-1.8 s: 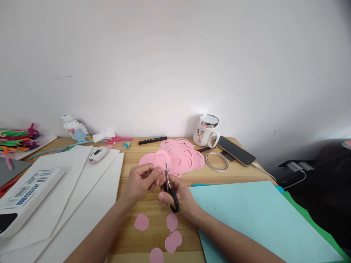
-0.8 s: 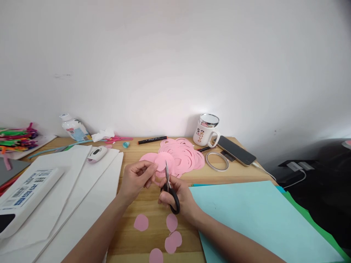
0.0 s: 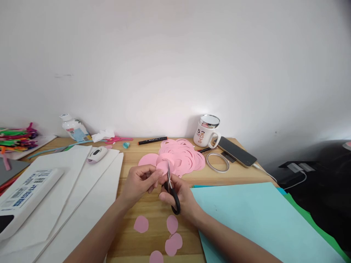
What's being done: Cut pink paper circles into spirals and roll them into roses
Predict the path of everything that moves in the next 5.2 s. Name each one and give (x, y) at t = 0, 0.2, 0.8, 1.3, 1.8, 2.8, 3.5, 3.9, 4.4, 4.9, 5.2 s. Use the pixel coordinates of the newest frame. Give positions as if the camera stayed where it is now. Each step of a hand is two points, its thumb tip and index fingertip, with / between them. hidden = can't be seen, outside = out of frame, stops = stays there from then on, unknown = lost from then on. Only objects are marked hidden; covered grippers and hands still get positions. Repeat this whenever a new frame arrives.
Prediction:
black-handled scissors: (171, 190) (171, 190) (169, 190) (169, 191) (169, 192) (188, 172) (186, 177) (185, 178) (179, 179) (181, 175) (183, 174)
pink paper spiral: (165, 165) (165, 165) (165, 167) (165, 168) (165, 171) (168, 177) (169, 171) (168, 168) (173, 162) stops
small pink teardrop paper scrap: hidden hidden hidden hidden (159, 168) (154, 205) stops
left hand: (162, 171)/(159, 184) (159, 169)/(157, 177) (160, 168)/(156, 177) (161, 169)/(159, 180) (157, 167)/(156, 175) (159, 168)/(156, 174) (164, 170)/(165, 170) (159, 171)/(160, 161) (153, 174)/(155, 171) (153, 177)/(151, 178) (153, 178)/(151, 175)
right hand: (159, 197)/(164, 187) (157, 198)/(163, 189) (156, 197)/(162, 190) (155, 203)/(161, 187) (156, 200)/(162, 191) (178, 167)/(182, 166) (175, 172)/(181, 165) (172, 174)/(177, 168) (167, 175)/(172, 165) (171, 169)/(176, 161) (175, 166)/(177, 160)

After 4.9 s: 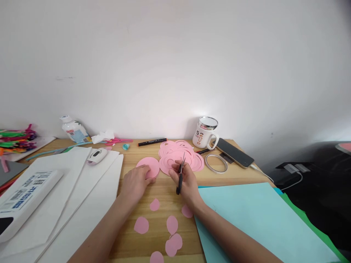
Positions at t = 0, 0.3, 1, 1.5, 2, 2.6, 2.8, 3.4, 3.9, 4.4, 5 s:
black-handled scissors: (180, 176) (183, 175) (181, 174) (169, 188) (170, 188) (172, 185) (174, 182) (171, 186) stops
large pink paper circle: (148, 166) (148, 166) (149, 166) (146, 153) (151, 153) (159, 156) (158, 162) (157, 160) (156, 161) (158, 160) (159, 162)
left hand: (153, 178)/(151, 179) (152, 179)/(151, 176) (151, 177)/(150, 175) (139, 158)/(141, 158) (143, 158)/(143, 162) (155, 164)/(154, 170) (164, 172)/(157, 187) (163, 172)/(161, 186) stops
right hand: (171, 170)/(176, 162) (175, 167)/(177, 161) (171, 170)/(173, 170) (160, 192)/(160, 190) (157, 200)/(159, 184) (160, 191)/(163, 181) (163, 188)/(165, 182) (161, 195)/(163, 186) (161, 191)/(164, 187) stops

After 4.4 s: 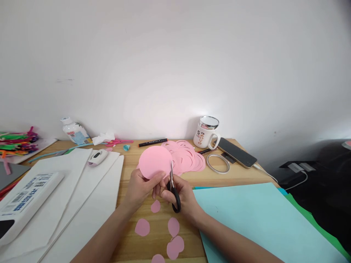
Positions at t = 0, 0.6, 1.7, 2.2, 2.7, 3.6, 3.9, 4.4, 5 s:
left hand: (165, 174)/(162, 187) (165, 176)/(160, 188) (166, 177)/(159, 187) (166, 175)/(160, 188) (166, 177)/(158, 189) (165, 175)/(159, 187) (166, 176)/(159, 190) (164, 174)/(157, 186) (165, 175)/(154, 189)

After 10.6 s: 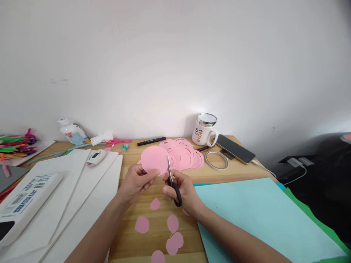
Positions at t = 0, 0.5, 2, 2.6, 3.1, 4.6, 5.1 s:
left hand: (160, 172)/(152, 180) (160, 169)/(153, 177) (160, 167)/(156, 174) (162, 172)/(155, 180) (159, 167)/(154, 175) (161, 169)/(155, 177) (162, 172)/(155, 180)

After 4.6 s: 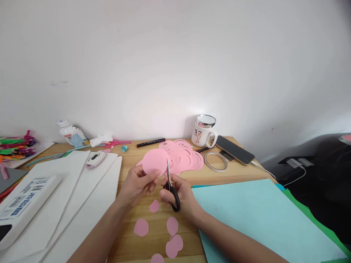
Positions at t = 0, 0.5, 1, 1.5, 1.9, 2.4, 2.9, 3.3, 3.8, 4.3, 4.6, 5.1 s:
right hand: (158, 192)/(165, 187) (159, 193)/(164, 182) (161, 189)/(165, 183) (158, 193)/(165, 178) (159, 192)/(167, 177) (158, 193)/(164, 180) (158, 195)/(166, 178) (158, 192)/(165, 179) (155, 198)/(164, 177) stops

